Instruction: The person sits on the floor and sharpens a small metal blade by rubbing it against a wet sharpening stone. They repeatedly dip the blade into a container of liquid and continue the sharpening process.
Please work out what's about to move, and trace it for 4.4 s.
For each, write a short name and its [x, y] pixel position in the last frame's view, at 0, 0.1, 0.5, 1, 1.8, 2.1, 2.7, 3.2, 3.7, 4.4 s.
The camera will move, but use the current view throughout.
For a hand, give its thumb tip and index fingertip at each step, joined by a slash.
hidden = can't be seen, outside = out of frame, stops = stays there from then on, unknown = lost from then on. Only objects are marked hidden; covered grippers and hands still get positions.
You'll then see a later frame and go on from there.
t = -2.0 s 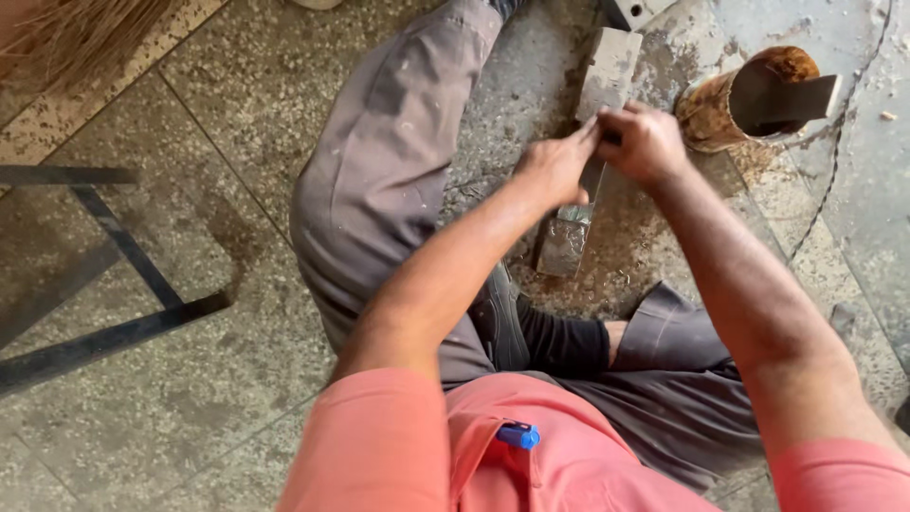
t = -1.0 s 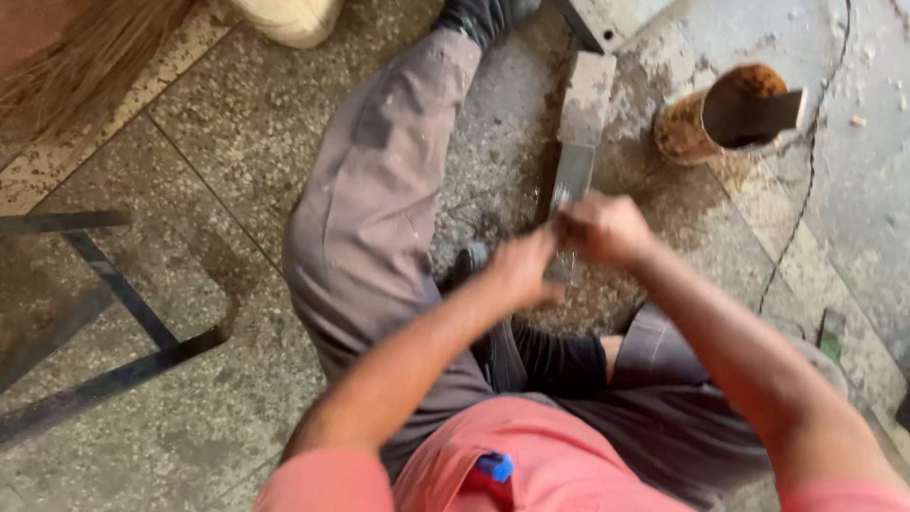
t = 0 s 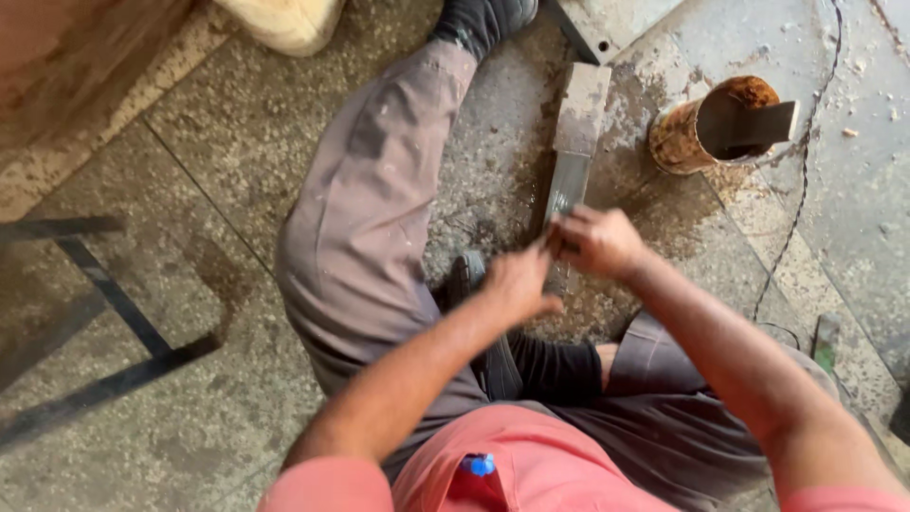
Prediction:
small metal blade: [557, 240] [578, 163] [567, 210] [576, 168] [560, 229] [562, 225] [563, 223] [579, 192] [595, 170] [568, 257]
left hand: [547, 301]/[546, 221] [560, 251]/[561, 165] [547, 282]/[555, 199] [556, 246]/[561, 156] [562, 291]/[556, 209] [565, 290]/[561, 200] [555, 287]/[557, 206] [563, 262]/[565, 176] [572, 246]/[589, 167] [547, 297]/[565, 212]
right hand: [554, 236]/[553, 212] [562, 195]/[567, 175] [563, 220]/[565, 201] [563, 191]/[568, 171] [559, 225]/[562, 207] [559, 220]/[563, 200] [567, 228]/[565, 208] [569, 201]/[570, 179] [581, 191]/[588, 163] [565, 240]/[570, 219]

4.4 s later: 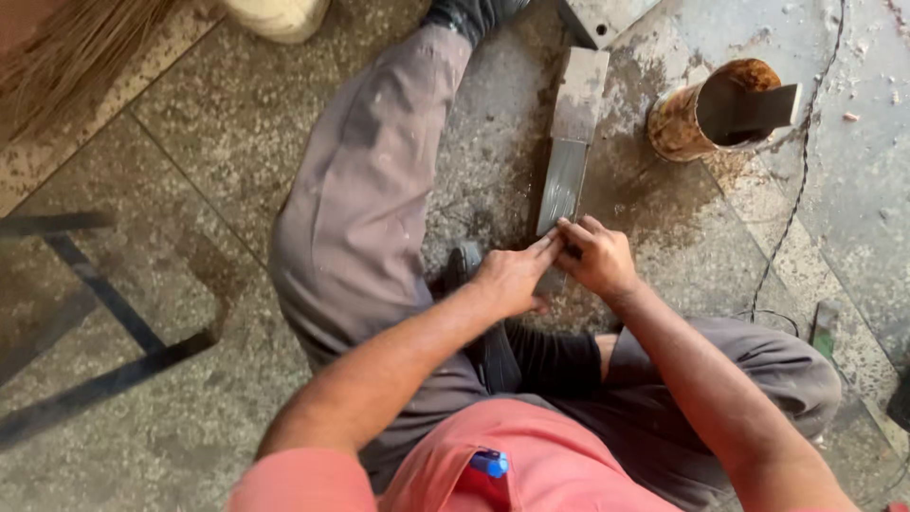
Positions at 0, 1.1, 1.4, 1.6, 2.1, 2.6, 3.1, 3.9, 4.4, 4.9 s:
small metal blade: [566, 246] [581, 152] [557, 218] [578, 149] [565, 186] [559, 226] [560, 229] [588, 152] [598, 321] [600, 334]
left hand: [546, 287]/[563, 201] [555, 230]/[576, 147] [544, 280]/[541, 196] [556, 229]/[567, 143] [550, 260]/[548, 170] [545, 287]/[547, 200] [543, 287]/[544, 200] [566, 177]/[573, 95] [627, 337]/[622, 315] [601, 329]/[606, 319]
right hand: [563, 230]/[568, 208] [563, 175]/[573, 156] [551, 211]/[557, 198] [561, 169]/[568, 157] [555, 196]/[561, 180] [557, 217]/[557, 195] [555, 221]/[554, 194] [584, 152]/[588, 130] [627, 333]/[586, 321] [621, 319]/[589, 316]

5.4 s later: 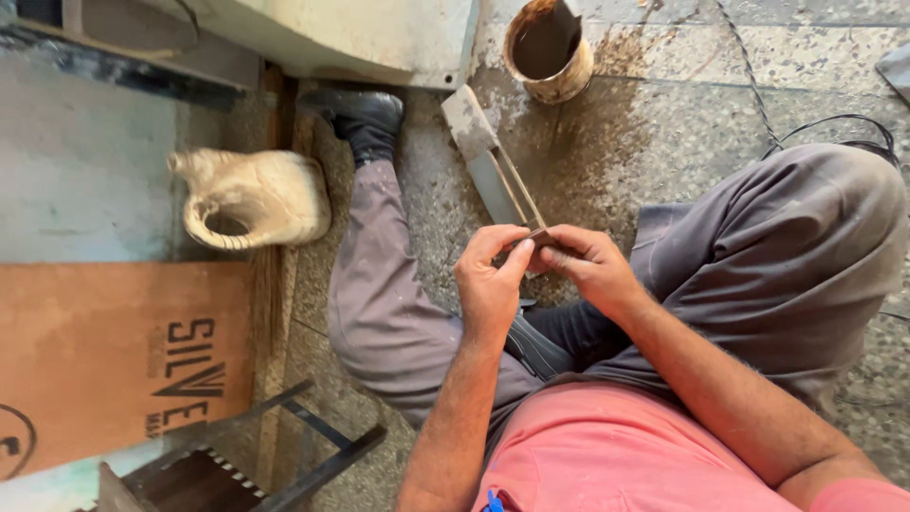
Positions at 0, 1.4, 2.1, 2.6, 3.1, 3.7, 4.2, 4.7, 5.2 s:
small metal blade: [535, 239] [545, 235] [543, 240] [549, 232] [555, 227] [555, 237] [543, 250] [545, 239] [547, 235]
left hand: [526, 243]/[524, 233] [536, 243]/[528, 224] [549, 247]/[551, 228] [547, 239]/[534, 217] [545, 239]/[533, 215] [533, 226]/[532, 217] [536, 231]/[541, 235] [536, 241]/[535, 223] [543, 245]/[539, 221]
right hand: [546, 253]/[532, 245] [554, 251]/[547, 251] [554, 254]/[550, 259] [564, 246]/[554, 237] [567, 240]/[559, 235] [565, 245]/[557, 241] [552, 256]/[547, 256] [554, 250]/[549, 253] [555, 249]/[552, 252]

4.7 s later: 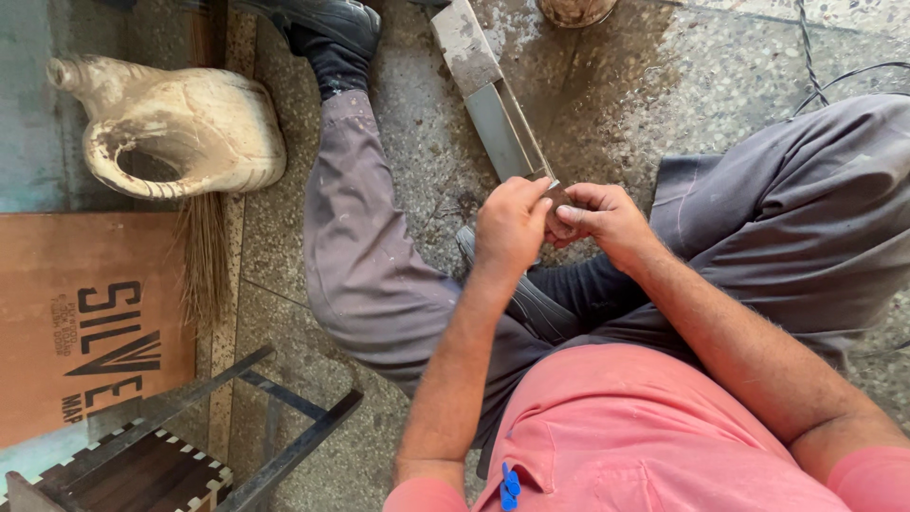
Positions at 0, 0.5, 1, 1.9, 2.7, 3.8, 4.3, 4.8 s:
left hand: [548, 198]/[547, 178] [552, 203]/[550, 175] [555, 203]/[544, 181] [545, 206]/[533, 186] [545, 203]/[544, 177] [538, 194]/[536, 194] [545, 202]/[545, 199] [538, 202]/[544, 206]

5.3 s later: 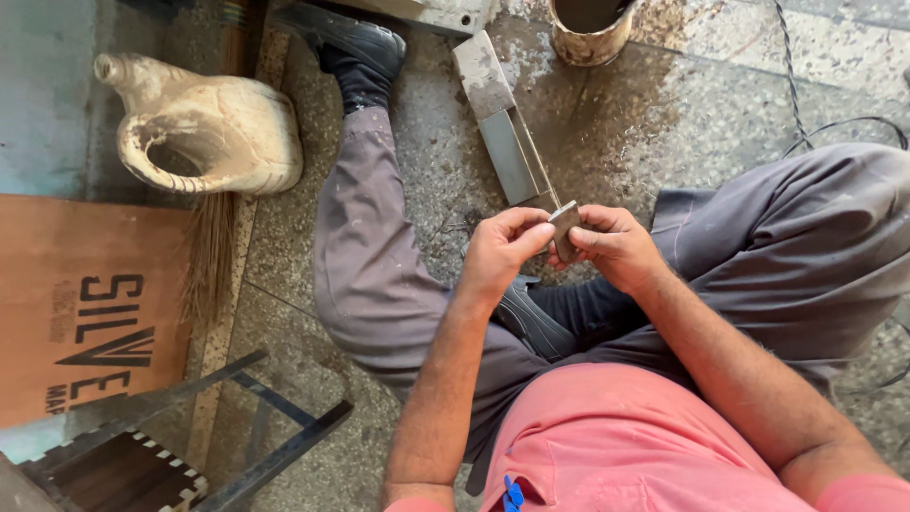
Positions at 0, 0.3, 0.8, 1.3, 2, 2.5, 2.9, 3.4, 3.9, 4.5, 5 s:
small metal blade: [564, 230] [571, 223] outside [564, 47] [526, 134] [539, 172] [526, 124] [532, 149] [547, 171] [544, 162] [539, 136]
left hand: [546, 229]/[554, 224] [551, 212]/[553, 211] [502, 182]/[498, 185] [482, 204]/[476, 189] [558, 212]/[539, 163] [578, 232]/[549, 180] [560, 191]/[523, 129] [563, 210]/[526, 141] [563, 229]/[541, 158] [571, 224]/[540, 157] [561, 209]/[534, 137]
right hand: [576, 232]/[560, 229] [594, 218]/[565, 225] outside [576, 2]/[589, 1] [544, 154]/[522, 129] [549, 186]/[521, 163] [539, 154]/[522, 132] [535, 157]/[523, 143] [552, 175]/[534, 154] [550, 166]/[535, 146] [549, 152]/[527, 127]

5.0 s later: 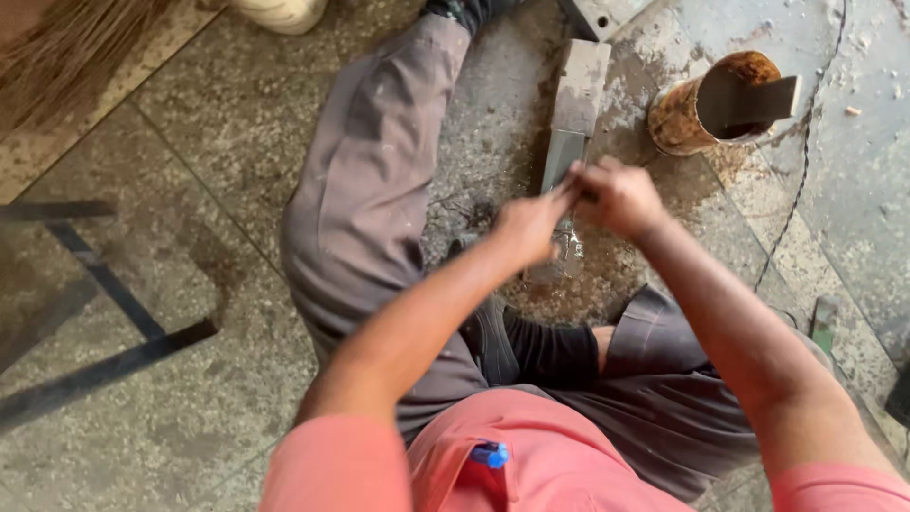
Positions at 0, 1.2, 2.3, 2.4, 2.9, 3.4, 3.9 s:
small metal blade: [576, 185] [566, 198] [551, 230] [550, 223] [552, 216] [555, 190] [548, 169]
left hand: [552, 257]/[572, 183] [552, 244]/[552, 214] [539, 277]/[539, 212] [538, 273]/[541, 206] [535, 261]/[543, 204] [543, 246]/[542, 184] [527, 233]/[542, 174]
right hand: [574, 204]/[573, 170] [563, 183]/[589, 185] [570, 246]/[554, 202] [572, 244]/[553, 199] [576, 243]/[557, 198] [573, 218]/[558, 167] [550, 206]/[546, 161]

